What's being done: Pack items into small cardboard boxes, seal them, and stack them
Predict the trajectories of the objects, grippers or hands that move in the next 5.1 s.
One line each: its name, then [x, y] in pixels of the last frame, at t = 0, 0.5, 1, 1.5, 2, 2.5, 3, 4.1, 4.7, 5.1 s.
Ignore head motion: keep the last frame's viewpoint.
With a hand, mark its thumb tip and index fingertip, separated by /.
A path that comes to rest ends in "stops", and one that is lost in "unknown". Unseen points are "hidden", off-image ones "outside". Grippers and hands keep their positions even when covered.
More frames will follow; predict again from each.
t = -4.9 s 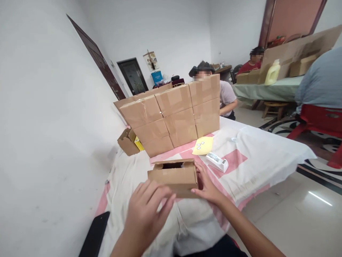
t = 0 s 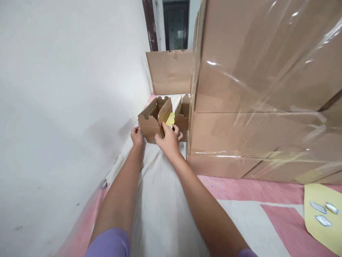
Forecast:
small brown cardboard box with notched flaps: [155, 120] hidden outside hidden hidden hidden hidden hidden hidden hidden
small yellow carton: [170, 121] [169, 135] stops

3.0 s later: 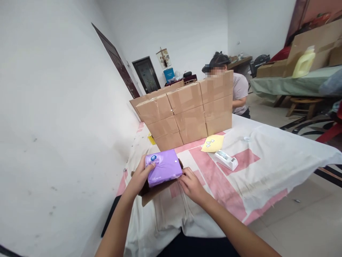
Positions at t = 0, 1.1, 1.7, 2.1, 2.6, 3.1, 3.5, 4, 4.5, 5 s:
small brown cardboard box with notched flaps: [159, 182] [169, 188] [173, 191] [176, 192] [176, 180] [172, 181] stops
purple tissue pack: [163, 167] [177, 180] stops
left hand: [152, 163]/[152, 160] [164, 183]/[163, 171] [160, 191]/[150, 177] [172, 205]/[167, 186] [170, 186]/[171, 172] unknown
right hand: [181, 180]/[176, 181] [191, 191]/[183, 190] [194, 179]/[193, 165] [205, 173]/[202, 166] [231, 154]/[229, 154] [228, 157]/[232, 159] [227, 160]/[235, 158] [225, 157]/[236, 160] [228, 160]/[238, 165] [235, 161]/[238, 166]

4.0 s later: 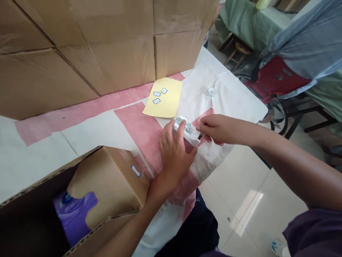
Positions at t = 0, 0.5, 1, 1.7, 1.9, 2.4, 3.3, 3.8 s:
small brown cardboard box with notched flaps: [72, 211] [72, 211] [72, 211] [72, 211] [72, 211] [72, 211] [76, 214] [64, 220]
piece of clear tape: hidden hidden [204, 137] [205, 139] [204, 140] [207, 150] [23, 213] [29, 215]
left hand: [198, 144]/[183, 122] [199, 143]/[185, 123] [197, 145]/[184, 121] [196, 146]/[184, 122] [195, 145]/[183, 121] outside outside/[47, 205] outside/[46, 203]
right hand: [191, 132]/[207, 138] [195, 137]/[210, 147] [204, 139]/[207, 145] [203, 139]/[208, 147] [203, 139]/[206, 147] [211, 148]/[211, 155] [27, 240]/[53, 238] [30, 234]/[51, 234]

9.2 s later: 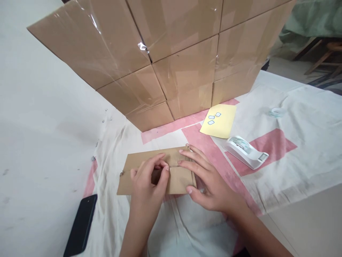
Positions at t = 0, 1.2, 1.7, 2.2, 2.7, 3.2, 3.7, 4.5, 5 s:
blue-edged white label sticker: [218, 114] [218, 114] [216, 113] [212, 127] [204, 155] [201, 164] [201, 170] [198, 170] [207, 167]
blue-edged white label sticker: hidden hidden hidden hidden hidden hidden [203, 165] [204, 167] [221, 168]
left hand: [164, 167]/[166, 157] [189, 191]/[178, 164] [189, 189]/[176, 163] [184, 187]/[174, 164] [178, 182]/[174, 166] [176, 180]/[172, 164] [175, 184]/[174, 167] [175, 180]/[176, 168] [176, 178]/[176, 168]
right hand: [186, 188]/[178, 167] [228, 112]/[225, 111] [218, 113]/[218, 115] unknown

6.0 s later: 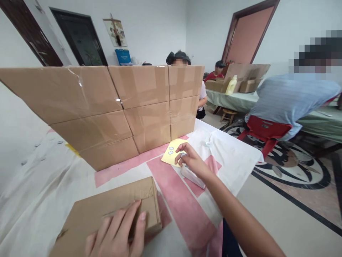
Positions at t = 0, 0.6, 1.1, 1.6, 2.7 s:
small brown cardboard box with notched flaps: [110, 218] [116, 219] [122, 215] stops
blue-edged white label sticker: hidden [169, 187] [164, 197] [165, 198] hidden
right hand: [182, 159]/[179, 150] [167, 189]/[171, 183] [163, 197]/[162, 192] [162, 200]/[163, 193] unknown

